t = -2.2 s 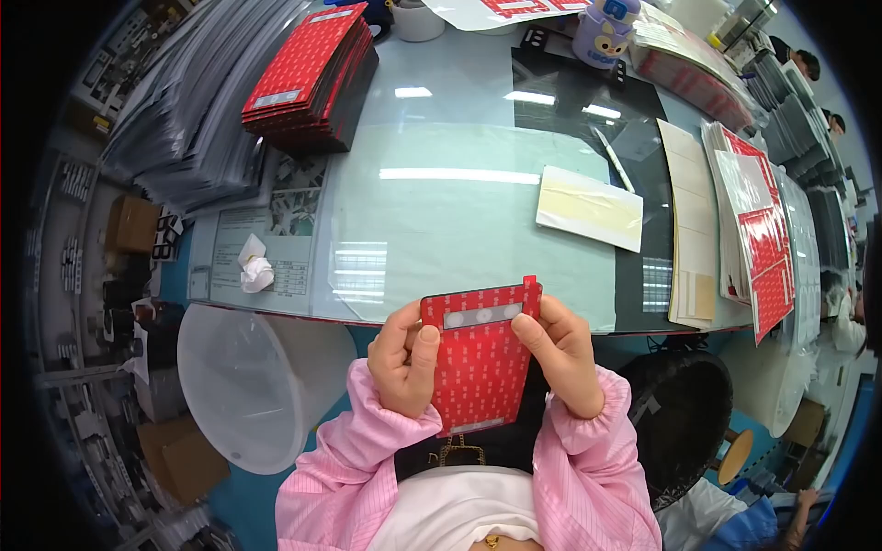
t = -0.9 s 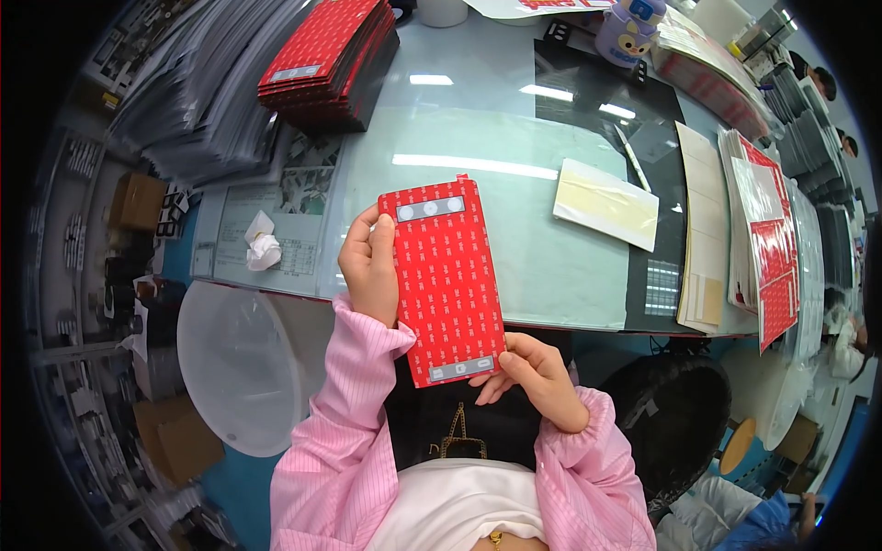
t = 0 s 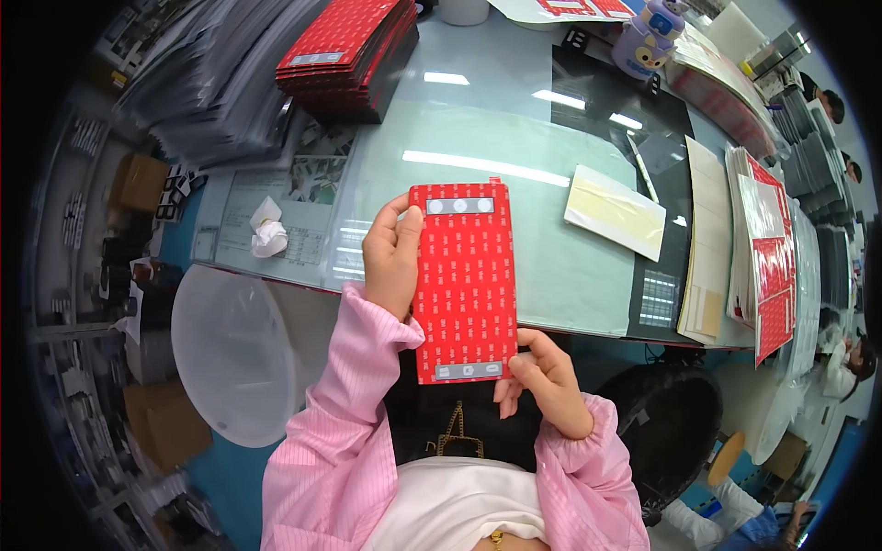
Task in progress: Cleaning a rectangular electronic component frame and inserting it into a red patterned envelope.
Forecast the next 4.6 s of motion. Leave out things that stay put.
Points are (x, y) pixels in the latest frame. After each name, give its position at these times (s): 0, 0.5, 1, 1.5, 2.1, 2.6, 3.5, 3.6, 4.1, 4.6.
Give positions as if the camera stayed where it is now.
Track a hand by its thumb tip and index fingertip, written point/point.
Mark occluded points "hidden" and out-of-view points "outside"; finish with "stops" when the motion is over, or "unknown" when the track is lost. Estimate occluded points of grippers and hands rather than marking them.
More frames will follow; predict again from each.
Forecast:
red patterned adhesive-backed panel: (464, 281) (524, 211) (394, 43) (361, 9) (359, 15) (347, 27) stops
left hand: (411, 209)/(420, 198) (459, 287)/(464, 246) (301, 102)/(320, 77) (355, 39)/(305, 17) (366, 57)/(305, 30) (354, 47)/(303, 42) (184, 49)/(187, 43) (185, 51)/(187, 46) (186, 49)/(186, 50) (198, 35)/(195, 40)
right hand: (514, 356)/(496, 342) (554, 303)/(545, 272) (585, 277)/(581, 249) (573, 282)/(567, 263) (572, 287)/(563, 273) (573, 290)/(564, 279) (563, 292)/(558, 269) (571, 285)/(561, 280) stops

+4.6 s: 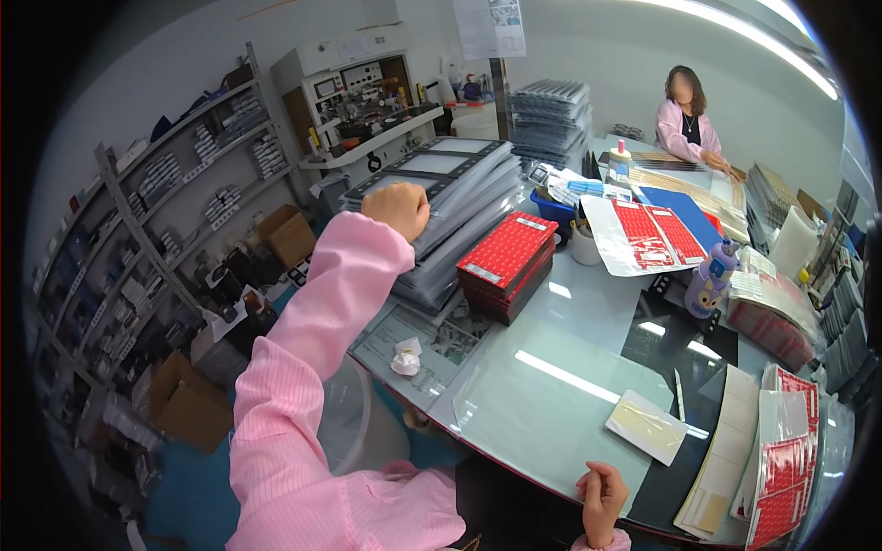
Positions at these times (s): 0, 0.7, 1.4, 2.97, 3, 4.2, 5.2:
clear sheet of black display frames: (427, 165) (396, 194) (405, 184) (543, 454) stops
white sheet with yellow strips: (645, 427) (645, 427) (645, 427) (687, 406) (701, 403) (441, 367) (441, 367)
left hand: (422, 205)/(418, 206) (301, 220)/(305, 216) (368, 207)/(378, 205) (470, 472)/(484, 466) (473, 473)/(488, 468) (504, 484)/(523, 480) (485, 481)/(501, 471)
right hand: (593, 470)/(588, 467) (592, 471)/(586, 466) (591, 470)/(586, 464) (698, 436)/(709, 427) (711, 429)/(719, 429) (498, 545)/(488, 539) (556, 526)/(534, 523)

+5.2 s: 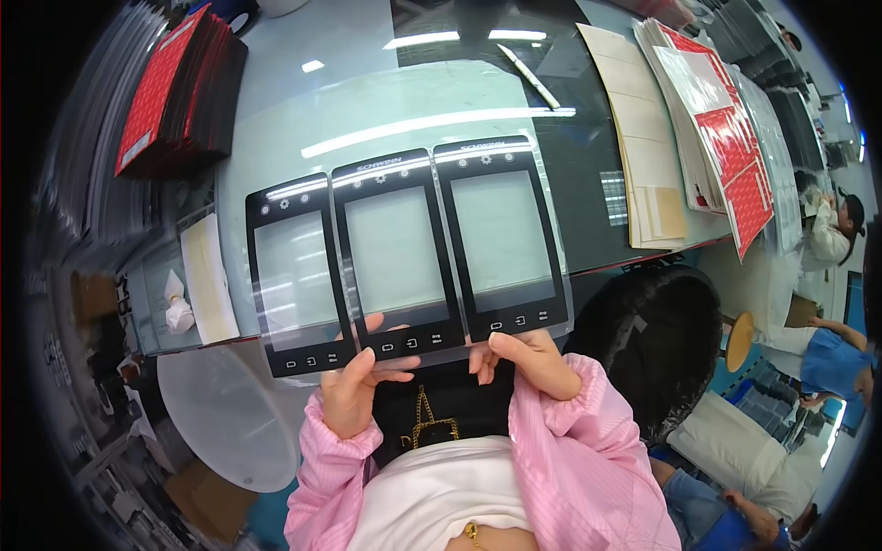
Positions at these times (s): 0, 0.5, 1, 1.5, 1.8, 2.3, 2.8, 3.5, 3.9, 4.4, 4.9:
clear sheet of black display frames: (397, 256) (410, 254) (435, 243) (451, 248) (460, 256) (455, 257) (451, 259) (426, 271) (404, 277) (397, 276) (353, 279)
left hand: (366, 351)/(373, 315) (376, 349)/(380, 313) (404, 348)/(412, 315) (408, 345)/(425, 324) (414, 345)/(432, 326) (413, 346)/(430, 327) (413, 351)/(427, 331) (405, 356)/(417, 337) (396, 358)/(408, 343) (388, 363)/(400, 341) (343, 426)/(396, 352)
right hand: (491, 335)/(464, 343) (490, 333)/(467, 328) (499, 322)/(484, 319) (492, 326)/(479, 328) (496, 327)/(485, 327) (495, 327)/(482, 333) (493, 332)/(478, 327) (483, 337)/(470, 334) (476, 342)/(461, 346) (517, 333)/(502, 318) (534, 322)/(543, 266)

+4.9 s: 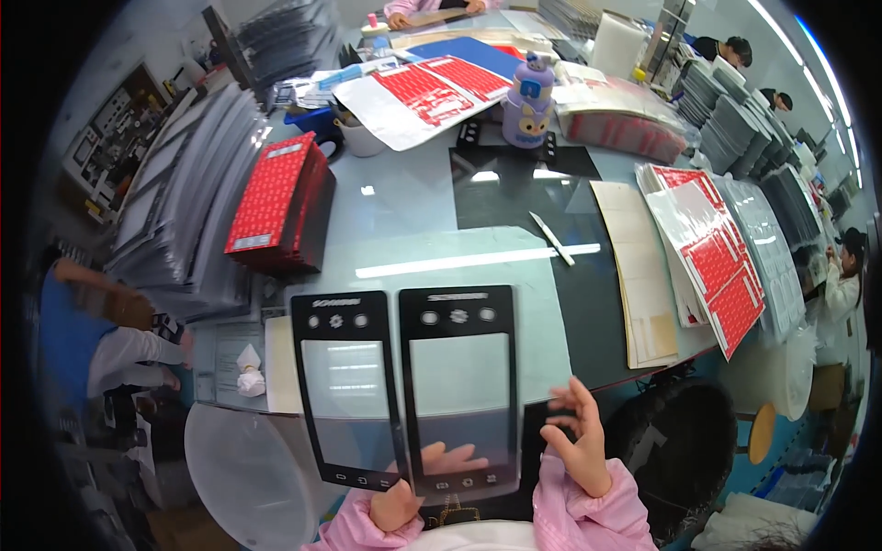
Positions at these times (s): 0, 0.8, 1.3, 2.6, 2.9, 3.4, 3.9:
clear sheet of black display frames: (407, 390) (402, 290) (450, 296) (146, 184) (164, 185) stops
single black display frame: hidden hidden hidden (564, 400) (520, 390) (475, 381) (473, 356)
left hand: (397, 483)/(442, 440) (331, 441)/(392, 431) (387, 441)/(422, 441) (102, 256)/(123, 257) (110, 299)/(146, 283) (340, 327)/(370, 315) (379, 342)/(384, 327)
right hand: (547, 430)/(557, 388) (476, 476)/(450, 347) (470, 458)/(428, 380) (610, 419)/(520, 423) (600, 374)/(524, 388) (530, 334)/(472, 368) (554, 337)/(526, 336)

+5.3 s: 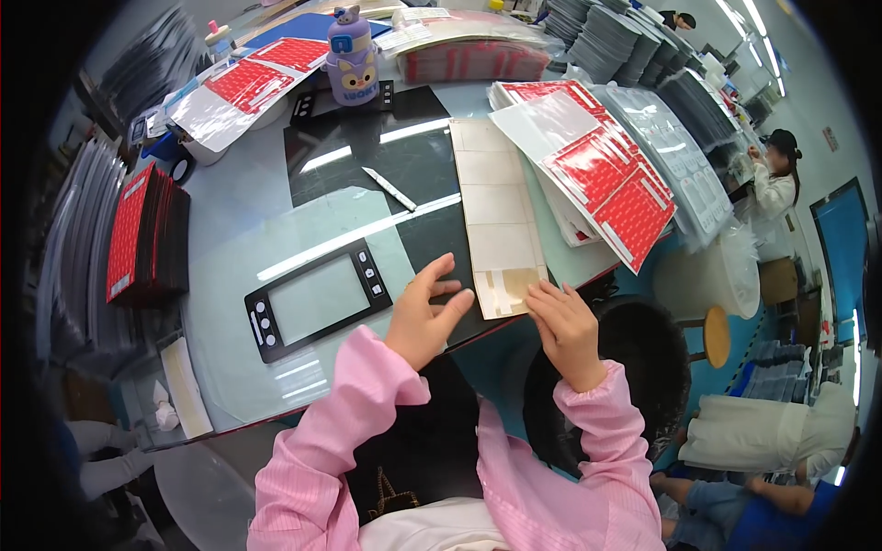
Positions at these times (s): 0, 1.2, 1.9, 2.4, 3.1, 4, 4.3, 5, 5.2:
single black display frame: (318, 300) (318, 300) (318, 300) (293, 328) stops
small translucent adhesive strip: hidden (494, 285) (561, 303) (390, 301) (348, 318) stops
left hand: (469, 296)/(450, 255) (485, 269)/(490, 260) (485, 299)/(450, 228) (324, 368)/(305, 282) (368, 383)/(354, 359) (368, 383)/(355, 359) unknown
right hand: (534, 311)/(532, 296) (505, 275)/(517, 266) (581, 309)/(592, 309) (399, 277)/(401, 268) (347, 290)/(351, 291) stops

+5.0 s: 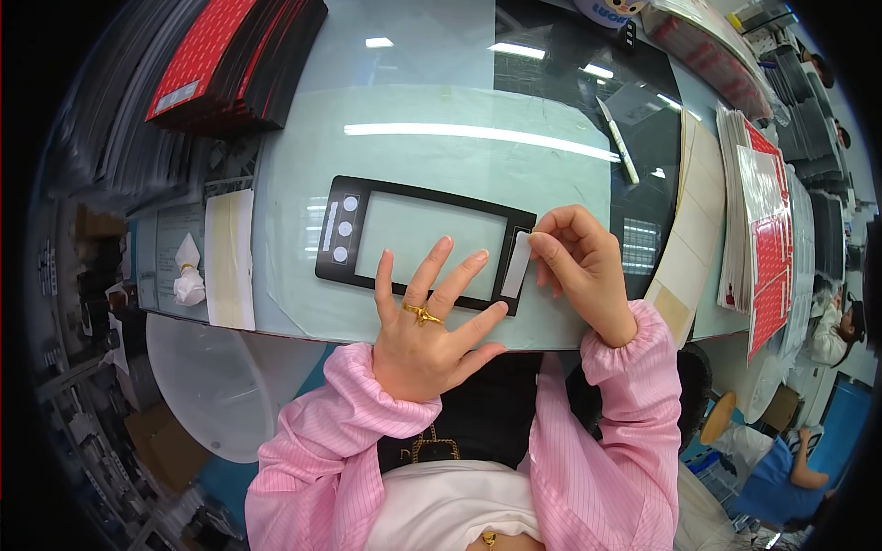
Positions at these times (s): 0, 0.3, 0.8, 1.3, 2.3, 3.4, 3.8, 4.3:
crumpled white wipe: (189, 277) (189, 277) (189, 277) (189, 277) (189, 277) hidden (186, 308) (209, 351)

